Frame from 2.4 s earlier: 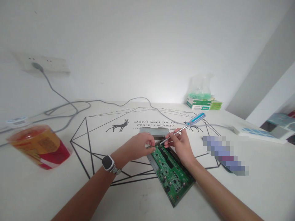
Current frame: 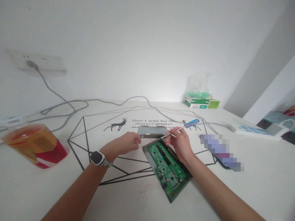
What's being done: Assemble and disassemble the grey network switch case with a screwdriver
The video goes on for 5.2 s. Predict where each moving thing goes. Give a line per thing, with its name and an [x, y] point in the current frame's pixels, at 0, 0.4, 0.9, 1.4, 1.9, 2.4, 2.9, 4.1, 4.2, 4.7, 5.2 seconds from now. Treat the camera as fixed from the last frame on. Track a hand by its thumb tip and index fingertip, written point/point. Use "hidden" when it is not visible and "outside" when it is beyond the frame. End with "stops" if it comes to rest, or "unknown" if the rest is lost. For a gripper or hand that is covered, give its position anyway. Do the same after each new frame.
blue-handled screwdriver: [183, 127] [183, 127] [170, 122] [171, 134] [170, 129] stops
green circuit board: [167, 167] [167, 167] [167, 165] [165, 161] [162, 162] [160, 163] [160, 150] [162, 156] [160, 156] [161, 148] [159, 140]
left hand: [136, 146]/[138, 145] [138, 145]/[139, 146] [146, 142]/[150, 144] [148, 138]/[148, 141] [150, 137]/[148, 143] [153, 133]/[147, 143] [154, 126]/[155, 129] [163, 146]/[164, 122] [161, 143]/[162, 121] [158, 141]/[154, 115] [151, 136]/[152, 110]
right hand: [170, 129]/[175, 129] [169, 129]/[175, 129] [172, 135]/[173, 135] [175, 146]/[177, 148] [160, 151]/[166, 155] [159, 153]/[164, 158] [160, 141]/[162, 147] [164, 144]/[166, 151] [159, 148]/[164, 151] [159, 145]/[165, 146] [163, 137]/[174, 144]

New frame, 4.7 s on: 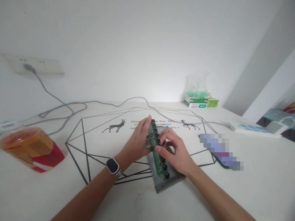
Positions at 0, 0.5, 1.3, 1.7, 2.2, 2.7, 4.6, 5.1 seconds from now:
green circuit board: [158, 149] [156, 141] [155, 136] [156, 134] [153, 143] [160, 146] [154, 145] [157, 150]
left hand: [156, 142]/[150, 115] [149, 137]/[149, 111] [143, 131]/[141, 113] [136, 116]/[145, 115] [136, 115]/[144, 115] [156, 146]/[155, 119] [153, 132]/[159, 125] [157, 143]/[160, 129]
right hand: [156, 146]/[162, 147] [161, 138]/[172, 145] [162, 136]/[167, 142] [162, 137]/[166, 140] [167, 141]/[163, 133] [159, 146]/[161, 137] [156, 152]/[159, 133] [159, 150]/[161, 137]

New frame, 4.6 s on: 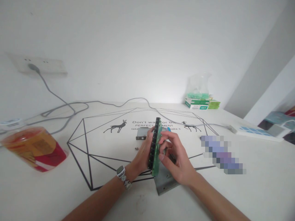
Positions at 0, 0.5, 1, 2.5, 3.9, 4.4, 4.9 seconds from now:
green circuit board: [155, 147] [158, 151] [164, 150] [157, 151] [161, 147] [163, 153] [156, 165]
left hand: [154, 134]/[161, 126] [159, 145]/[162, 130] [158, 149]/[162, 129] [151, 125]/[159, 139] unknown
right hand: [158, 154]/[161, 135] [161, 151]/[163, 138] [163, 157]/[164, 145] [152, 150]/[162, 128] [174, 135]/[163, 131] [174, 136]/[166, 130] [165, 152]/[159, 137]

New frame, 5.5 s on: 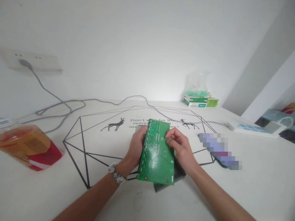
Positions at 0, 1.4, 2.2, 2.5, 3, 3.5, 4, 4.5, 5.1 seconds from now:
green circuit board: [157, 152] [158, 137] [151, 147] [153, 148] [159, 143] [158, 142] [158, 140] [162, 143] [162, 155]
right hand: [166, 140]/[168, 139] [177, 123]/[168, 134] [155, 143]/[146, 139] [152, 152]/[149, 133] [154, 148]/[150, 140] unknown

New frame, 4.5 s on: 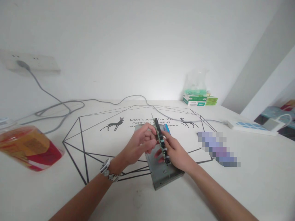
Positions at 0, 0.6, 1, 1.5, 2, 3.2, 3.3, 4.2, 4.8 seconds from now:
green circuit board: [161, 141] [160, 153] [170, 137] [161, 147] [158, 139] [155, 134] [154, 133] [151, 145] [160, 150]
left hand: [158, 140]/[154, 136] [167, 149]/[162, 137] [168, 156]/[161, 132] [157, 149]/[154, 120] [147, 138]/[150, 114] [142, 129]/[146, 118] [141, 128]/[145, 117] [137, 116]/[146, 116] [161, 142]/[160, 121]

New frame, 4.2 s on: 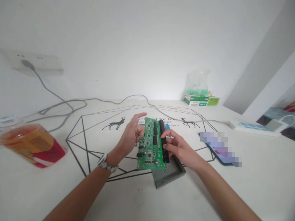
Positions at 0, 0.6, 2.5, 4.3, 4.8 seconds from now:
green circuit board: [153, 144] [161, 150] [156, 141] [174, 136] [165, 151]
left hand: [139, 115]/[148, 115] [163, 141]/[162, 120] unknown
right hand: [162, 145]/[163, 138] [158, 149]/[162, 144] [168, 138]/[163, 129] [171, 130]/[170, 125] [163, 139]/[164, 126]

